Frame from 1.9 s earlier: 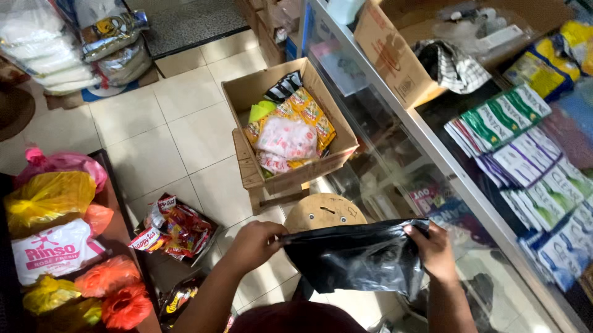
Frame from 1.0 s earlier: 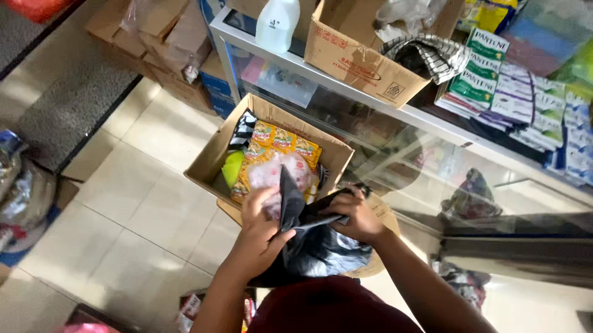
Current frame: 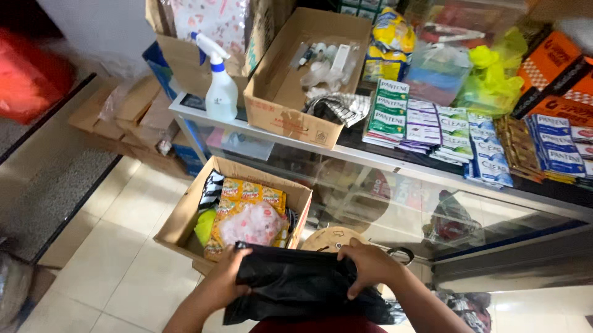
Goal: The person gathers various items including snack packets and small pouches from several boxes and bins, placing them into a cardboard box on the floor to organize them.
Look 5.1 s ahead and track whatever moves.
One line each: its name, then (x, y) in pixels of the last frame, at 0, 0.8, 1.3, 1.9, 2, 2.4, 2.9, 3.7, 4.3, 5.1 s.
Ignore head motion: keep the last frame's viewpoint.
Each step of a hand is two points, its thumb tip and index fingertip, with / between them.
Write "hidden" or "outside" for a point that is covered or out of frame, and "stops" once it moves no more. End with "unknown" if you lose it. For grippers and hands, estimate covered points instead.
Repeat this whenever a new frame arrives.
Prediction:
black plastic bag: (301, 282) (316, 274) (312, 265) (255, 231) (221, 225) (202, 224) (131, 210) stops
open cardboard box of snack packets: (236, 215) (236, 215) (236, 215) (236, 215) (236, 215) (236, 215) (224, 238) (208, 240) (156, 221) (149, 207)
left hand: (247, 292)/(250, 250) (244, 260)/(249, 250) (304, 271)/(296, 245) (213, 274)/(206, 257) (173, 281)/(168, 273) (171, 292)/(171, 285) (183, 281)/(187, 284) (161, 281)/(172, 277) (136, 252)/(147, 249) (101, 250)/(103, 251)
right hand: (354, 296)/(342, 259) (366, 272)/(356, 248) (331, 268)/(327, 259) (263, 232)/(263, 209) (231, 224)/(218, 207) (189, 235)/(184, 233) (287, 237)/(296, 221) (262, 276)/(269, 270) (214, 238)/(225, 230) (203, 246)/(223, 235)

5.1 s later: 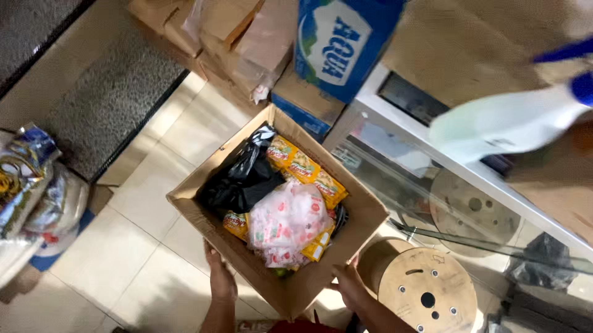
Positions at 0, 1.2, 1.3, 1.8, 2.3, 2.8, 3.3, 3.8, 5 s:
open cardboard box of snack packets: (278, 211) (331, 213) (332, 211) (307, 210) (274, 214) stops
round wooden cable spool: (427, 296) (445, 278) (446, 276) (450, 288) stops
pink-and-white pack of sachets: (289, 217) (289, 217) (289, 217) (289, 217) (289, 217) (289, 217) (284, 221) (280, 220) outside
left hand: (214, 251)/(209, 241) (351, 261)/(344, 247) (357, 269)/(344, 251) (343, 265)/(333, 253) (320, 281)/(319, 264) (299, 264)/(293, 248) (313, 232)/(293, 206) (304, 234)/(302, 227) outside
right hand: (331, 267)/(348, 248) outside outside outside/(549, 319) (433, 300)/(427, 271) (385, 266)/(371, 249) (394, 260)/(381, 244) (406, 263)/(392, 248) outside

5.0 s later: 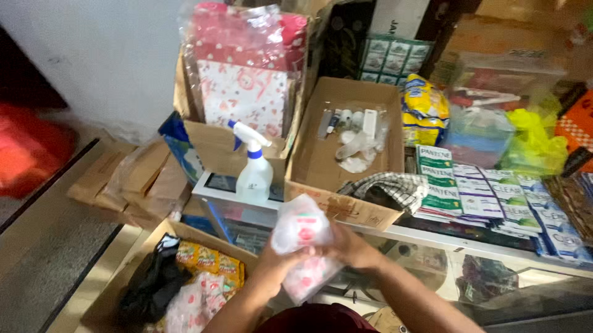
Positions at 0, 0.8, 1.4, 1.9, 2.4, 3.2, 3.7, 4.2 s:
pink-and-white pack of sachets: (304, 245) (340, 154) (318, 198) (318, 189) (318, 189) (318, 189) (324, 197) (324, 200)
black-and-white checkered cloth: (387, 191) (387, 191) (387, 191) (387, 191) (406, 156) (409, 169) stops
left hand: (308, 251)/(303, 229) (313, 215)/(309, 207) (308, 219)/(313, 210) (309, 215)/(310, 207) (308, 215)/(306, 206) (308, 204)/(309, 196) (308, 196)/(308, 183) (312, 199)/(314, 186)
right hand: (313, 253)/(313, 217) (340, 148)/(334, 139) (322, 198)/(309, 175) (337, 191)/(319, 174) (444, 158)/(419, 143) (379, 174)/(380, 159) (331, 203)/(317, 186) (323, 201)/(325, 183)

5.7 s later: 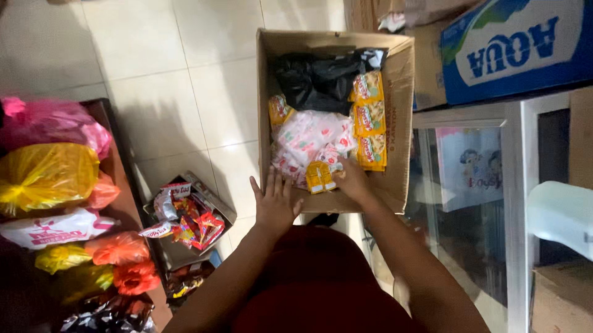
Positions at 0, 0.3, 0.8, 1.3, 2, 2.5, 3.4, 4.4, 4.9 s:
pink-and-white pack of sachets: (310, 139) (302, 145) (301, 145) (335, 175) (432, 262) outside outside outside outside
left hand: (301, 201)/(287, 177) (301, 206)/(287, 178) (300, 212)/(288, 183) (287, 198)/(297, 189) (393, 236)/(393, 190) outside outside outside outside
right hand: (334, 177)/(338, 156) (312, 145)/(320, 143) (299, 140)/(308, 132) (335, 172)/(344, 151) (507, 281)/(520, 227) outside outside outside outside

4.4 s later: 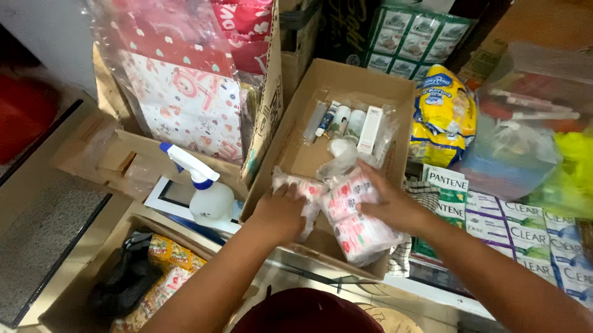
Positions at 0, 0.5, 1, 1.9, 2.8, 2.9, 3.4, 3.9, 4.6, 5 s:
pink-and-white pack of sachets: (298, 196) (296, 197) (297, 194) (296, 195) (294, 197) (294, 195) (296, 195) (296, 196) (299, 204) (284, 201)
pink-and-white pack of sachets: (359, 215) (341, 213) (339, 215) stops
small clear bag of white items: (341, 157) (341, 157) (341, 157) (341, 157) (340, 153) (341, 151) (337, 159) (341, 170) (343, 166) (320, 174)
left hand: (302, 220)/(302, 197) (302, 215)/(298, 195) (304, 215)/(298, 196) (311, 222)/(312, 185) (308, 215)/(308, 185) (308, 214)/(308, 185) (308, 214)/(308, 185) (307, 214)/(309, 185) (307, 195)/(311, 177) (133, 288)/(123, 278)
right hand: (359, 208)/(360, 160) (356, 223)/(356, 186) (357, 247)/(357, 211) (322, 243)/(338, 188) (337, 175)/(338, 166) (340, 170)/(340, 166) (351, 175)/(348, 168) (354, 174)/(348, 164) (345, 187)/(337, 159) (326, 188)/(323, 159)

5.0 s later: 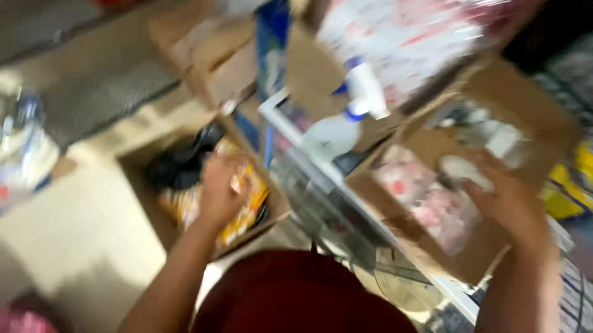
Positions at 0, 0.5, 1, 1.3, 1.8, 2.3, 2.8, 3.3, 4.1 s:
small white sachets with red print: hidden (236, 193) (236, 193) (236, 193) (236, 193) (236, 193) (233, 190) (243, 192) (185, 232)
left hand: (249, 181)/(250, 168) (205, 252)/(186, 231) (211, 254)/(198, 237) (209, 257)/(198, 238) (209, 257)/(197, 240) (208, 253)/(196, 237) (208, 251)/(197, 236) (209, 229)/(203, 212) (177, 229)/(181, 221)
right hand: (465, 188)/(474, 159) (281, 218)/(277, 212) (252, 218)/(248, 200) (248, 197)/(256, 169) (250, 182)/(258, 169) (238, 192)/(228, 184) (239, 191)/(235, 183) (241, 196)/(241, 190) (248, 208)/(243, 192)

